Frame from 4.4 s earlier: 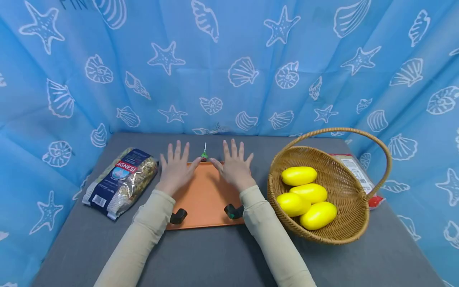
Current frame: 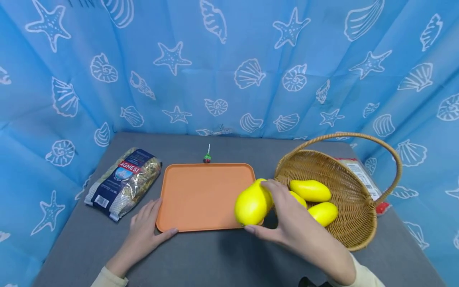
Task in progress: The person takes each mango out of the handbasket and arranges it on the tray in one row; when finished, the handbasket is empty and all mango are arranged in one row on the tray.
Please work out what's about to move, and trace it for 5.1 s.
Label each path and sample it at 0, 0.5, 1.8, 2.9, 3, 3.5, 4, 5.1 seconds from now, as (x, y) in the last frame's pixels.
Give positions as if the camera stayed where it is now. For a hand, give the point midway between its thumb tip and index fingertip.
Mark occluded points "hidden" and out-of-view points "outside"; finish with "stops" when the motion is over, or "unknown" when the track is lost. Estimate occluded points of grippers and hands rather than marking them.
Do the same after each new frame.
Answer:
yellow mango: (254, 203) (194, 190) (175, 180) stops
right hand: (258, 203) (201, 191) (180, 179) (181, 179) (182, 179) (199, 198) (270, 214) (310, 185)

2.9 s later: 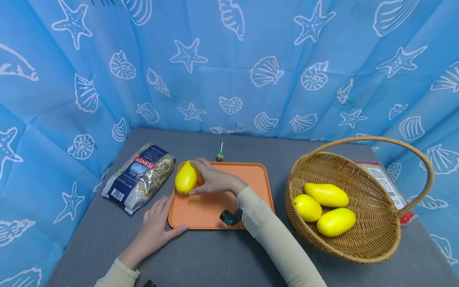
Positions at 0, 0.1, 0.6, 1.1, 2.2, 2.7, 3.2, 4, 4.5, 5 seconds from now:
yellow mango: (326, 195) (326, 195) (326, 195) (326, 195) (324, 194) (324, 194) (322, 194) (327, 184) (315, 186) (271, 204)
right hand: (194, 177) (194, 177) (211, 198) (284, 219) (327, 190) (329, 192) (329, 194) (334, 185) (323, 191) (277, 207)

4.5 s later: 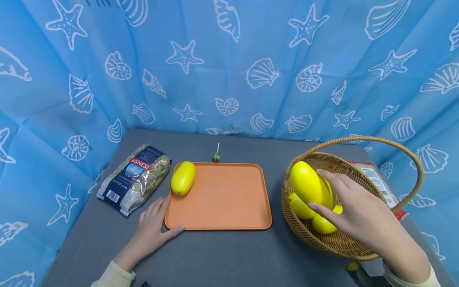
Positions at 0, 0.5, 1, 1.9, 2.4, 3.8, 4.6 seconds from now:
yellow mango: (310, 186) (267, 204) (233, 195) (207, 177) stops
right hand: (317, 191) (273, 207) (239, 196) (213, 177) (213, 175) (236, 188) (305, 190)

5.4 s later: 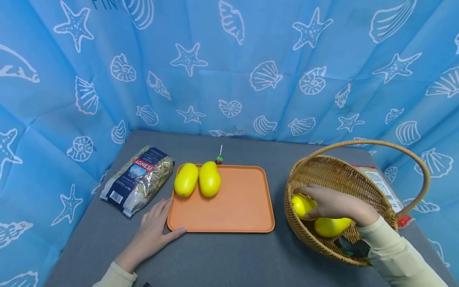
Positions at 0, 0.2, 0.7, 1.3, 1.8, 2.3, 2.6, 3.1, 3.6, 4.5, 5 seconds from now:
yellow mango: (304, 206) (304, 207) (305, 206) (306, 198) (308, 196) (299, 197) (273, 194) (243, 188) (239, 185) (233, 182) (232, 181)
right hand: (302, 207) (301, 208) (303, 204) (308, 195) (311, 191) (306, 198) (282, 199) (247, 189) (242, 185) (235, 188) (237, 187)

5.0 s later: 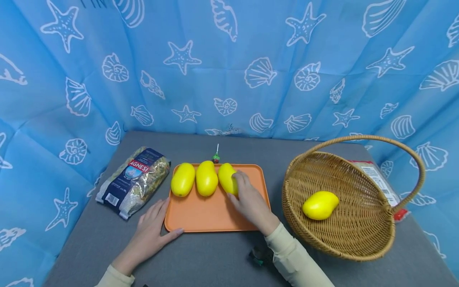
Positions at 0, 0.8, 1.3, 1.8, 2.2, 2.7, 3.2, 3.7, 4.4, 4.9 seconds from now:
right hand: (235, 185) (233, 181) (233, 181) (233, 181) (233, 181) (234, 181) (240, 189) (297, 191) (325, 193) (323, 198)

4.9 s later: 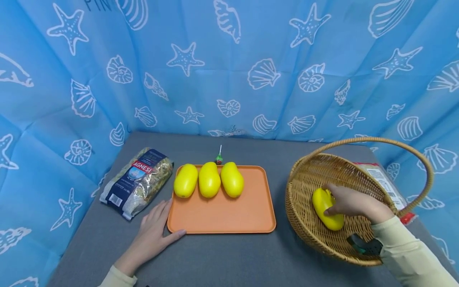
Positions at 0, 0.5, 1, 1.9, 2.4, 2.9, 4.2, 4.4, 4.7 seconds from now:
yellow mango: (327, 210) (327, 209) (328, 208) (325, 201) (320, 195) (278, 193) (254, 183) (253, 181) (253, 179)
right hand: (327, 200) (328, 203) (328, 202) (326, 197) (323, 194) (285, 195) (258, 186) (257, 185) (256, 181)

